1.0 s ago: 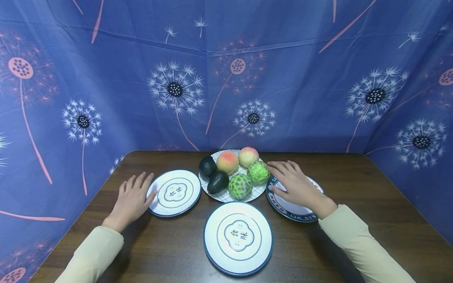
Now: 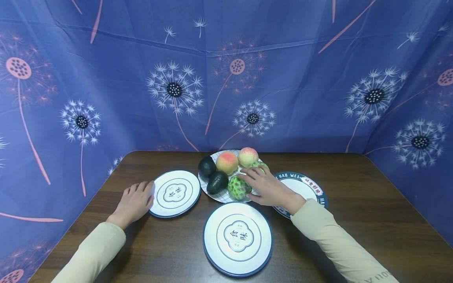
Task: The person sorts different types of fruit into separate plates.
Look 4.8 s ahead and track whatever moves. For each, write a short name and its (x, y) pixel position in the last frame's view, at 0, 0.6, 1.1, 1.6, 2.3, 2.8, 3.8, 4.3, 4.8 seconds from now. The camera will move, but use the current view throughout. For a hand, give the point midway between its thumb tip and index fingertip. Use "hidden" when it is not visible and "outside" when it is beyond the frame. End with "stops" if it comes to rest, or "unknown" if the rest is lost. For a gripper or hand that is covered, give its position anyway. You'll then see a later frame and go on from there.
green custard apple: (239, 187) (239, 188) (239, 188) (239, 188) (239, 186) (238, 183) (222, 177) (206, 181) (193, 188)
right hand: (246, 187) (244, 189) (242, 190) (241, 190) (241, 189) (240, 186) (224, 179) (207, 184) (193, 191)

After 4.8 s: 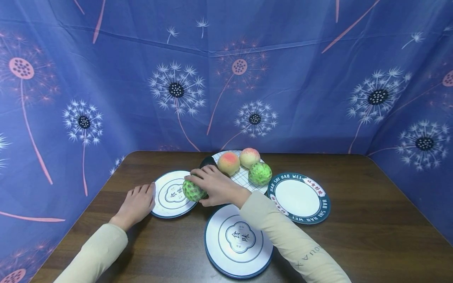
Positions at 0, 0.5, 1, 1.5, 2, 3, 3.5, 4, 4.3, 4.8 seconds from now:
green custard apple: (195, 189) (186, 193) (178, 197) (173, 199) stops
right hand: (195, 192) (187, 196) (178, 200) (173, 200) unknown

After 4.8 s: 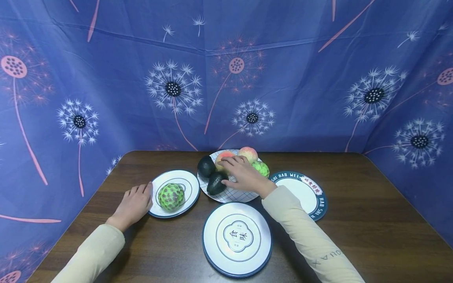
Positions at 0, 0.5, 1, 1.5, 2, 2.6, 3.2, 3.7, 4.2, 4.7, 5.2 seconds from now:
green custard apple: (259, 171) (259, 171) (259, 171) (256, 173) (256, 173) (256, 173) (255, 173) (254, 173) (250, 170) (241, 167) (226, 164)
right hand: (223, 173) (241, 169) (250, 171) (255, 173) stops

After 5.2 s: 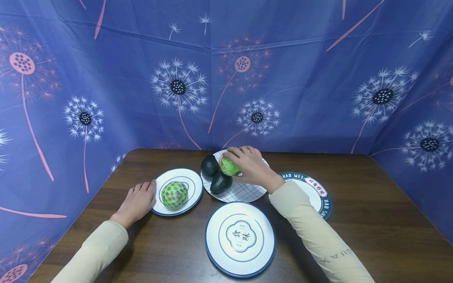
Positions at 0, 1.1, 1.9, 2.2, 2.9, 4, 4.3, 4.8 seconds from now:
green custard apple: (231, 164) (199, 170) (189, 174) (189, 174) (188, 176) stops
right hand: (232, 167) (198, 174) (188, 176) (187, 176) (186, 179) (184, 179) (186, 179) (198, 174)

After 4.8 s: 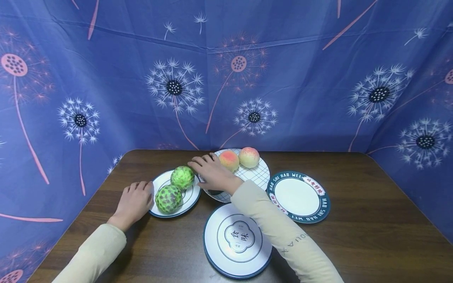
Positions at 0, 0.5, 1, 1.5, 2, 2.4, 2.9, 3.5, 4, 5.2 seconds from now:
left hand: (153, 190) (156, 182) (162, 176) (178, 178) (199, 191) (212, 203) (222, 214) (222, 218) (222, 219) unknown
right hand: (195, 175) (214, 164) (230, 160) (234, 162) (233, 164) (231, 164) (230, 164) (228, 164) (228, 165) (232, 162)

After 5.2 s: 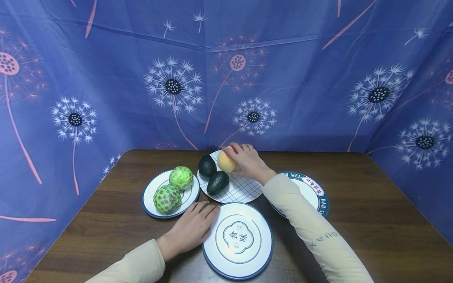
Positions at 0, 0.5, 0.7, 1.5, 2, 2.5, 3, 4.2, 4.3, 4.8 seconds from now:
yellow and red peach: (228, 160) (231, 164) (233, 168) (238, 185) (236, 198) (233, 213) (229, 224) (227, 230) stops
right hand: (231, 162) (236, 166) (238, 169) (243, 189) (241, 202) (238, 215) (233, 228) (232, 231) (233, 230) (241, 217)

